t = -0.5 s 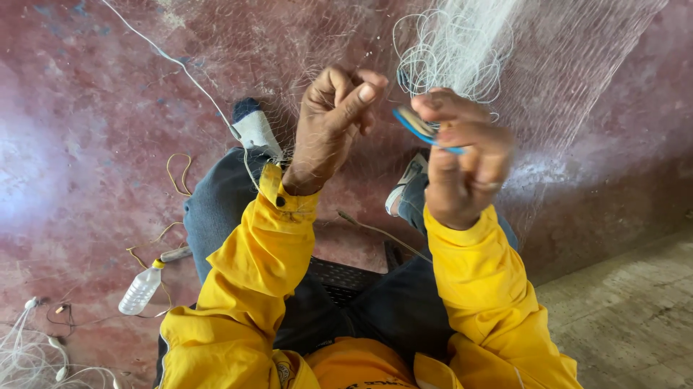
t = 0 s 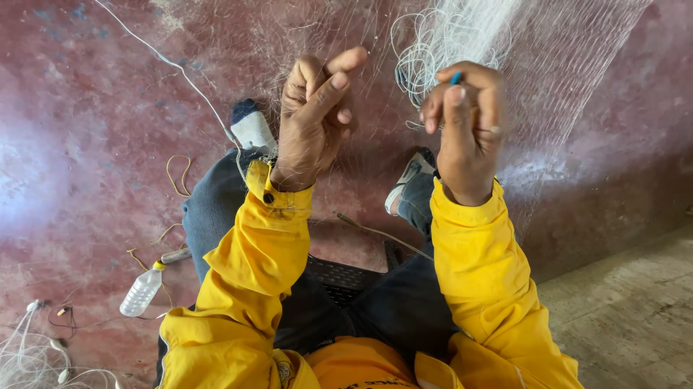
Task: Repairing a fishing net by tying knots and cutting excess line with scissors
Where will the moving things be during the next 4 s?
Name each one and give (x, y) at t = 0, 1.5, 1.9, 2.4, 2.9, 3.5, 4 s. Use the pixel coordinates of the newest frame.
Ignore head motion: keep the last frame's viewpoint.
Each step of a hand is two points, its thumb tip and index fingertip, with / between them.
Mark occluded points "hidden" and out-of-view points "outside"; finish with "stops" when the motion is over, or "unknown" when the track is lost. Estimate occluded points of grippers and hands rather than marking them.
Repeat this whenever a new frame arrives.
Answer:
blue netting needle: (454, 84) (451, 132) (391, 160) (382, 99) (386, 90) (380, 97) (433, 107)
left hand: (343, 77)/(314, 97) (356, 86)/(327, 102) (380, 109)/(329, 108) (359, 78)/(326, 111) (363, 84)/(331, 113) (366, 87)/(337, 113) (372, 81)/(340, 115)
right hand: (456, 90)/(444, 83) (430, 138)/(419, 141) (396, 164)/(361, 153) (407, 103)/(389, 92) (410, 96)/(397, 86) (400, 110)/(390, 91) (467, 120)/(472, 112)

